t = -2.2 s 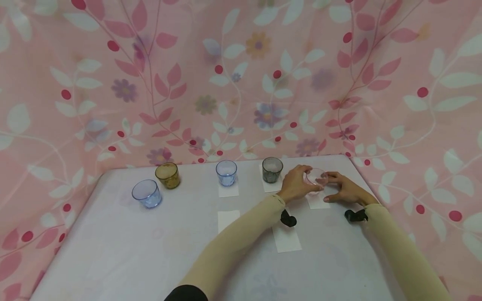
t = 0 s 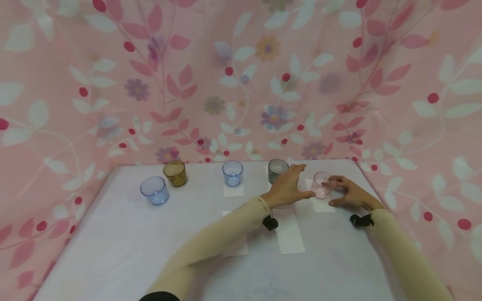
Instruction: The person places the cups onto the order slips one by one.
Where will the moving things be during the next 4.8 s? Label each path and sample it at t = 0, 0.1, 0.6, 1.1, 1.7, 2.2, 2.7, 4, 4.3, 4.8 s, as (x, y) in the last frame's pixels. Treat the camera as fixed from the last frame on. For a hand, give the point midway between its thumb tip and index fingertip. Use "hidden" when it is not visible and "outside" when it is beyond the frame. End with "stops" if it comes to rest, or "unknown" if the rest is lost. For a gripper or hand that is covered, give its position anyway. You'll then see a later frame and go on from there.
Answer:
left hand: (310, 180) (305, 179) (269, 177) (200, 169) (153, 182) (148, 190) stops
right hand: (326, 195) (326, 195) (327, 196) (326, 195) (329, 189) (337, 187) (329, 181) (242, 230) stops

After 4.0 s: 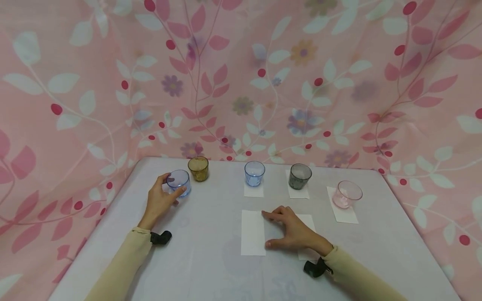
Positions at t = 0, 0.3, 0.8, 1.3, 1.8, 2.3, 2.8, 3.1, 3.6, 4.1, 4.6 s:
blue glass cup: (178, 183) (179, 183) (179, 183) (180, 183) (180, 183) (179, 184) (187, 189) (198, 196) (217, 202) (230, 209) (240, 214)
left hand: (174, 181) (175, 181) (175, 181) (175, 181) (176, 181) (175, 181) (184, 188) (196, 195) (216, 202) (228, 210) (238, 215)

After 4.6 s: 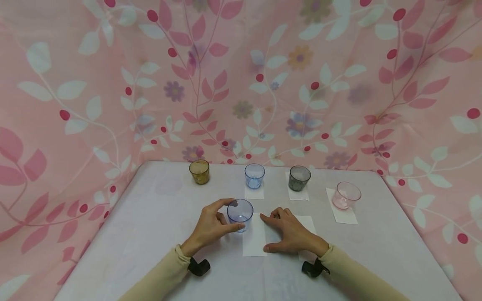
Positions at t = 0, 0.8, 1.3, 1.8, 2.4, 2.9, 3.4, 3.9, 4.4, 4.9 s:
blue glass cup: (240, 215) (250, 223) (253, 224) stops
left hand: (238, 215) (249, 223) (252, 223) (253, 225) (252, 226) (252, 227) (241, 216) (214, 190) (188, 173) (189, 170)

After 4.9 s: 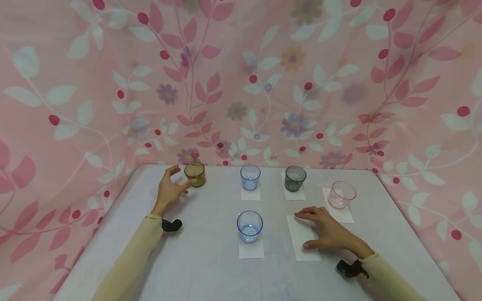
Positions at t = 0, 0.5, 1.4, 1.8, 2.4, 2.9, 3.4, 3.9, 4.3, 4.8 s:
amber glass cup: (195, 174) (195, 174) (195, 175) (195, 174) (195, 174) (201, 180) (214, 183) (228, 184) (243, 185) (261, 186)
left hand: (184, 173) (187, 172) (190, 172) (191, 171) (194, 171) (200, 177) (213, 180) (227, 182) (241, 183) (259, 184)
right hand: (297, 232) (304, 235) (308, 235) stops

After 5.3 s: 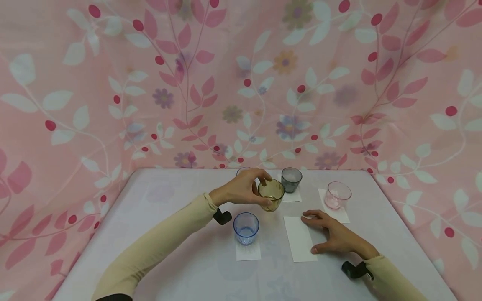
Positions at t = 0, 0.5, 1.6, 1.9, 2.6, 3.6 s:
amber glass cup: (270, 195) (286, 210) (304, 228) stops
left hand: (269, 193) (286, 209) (301, 229) stops

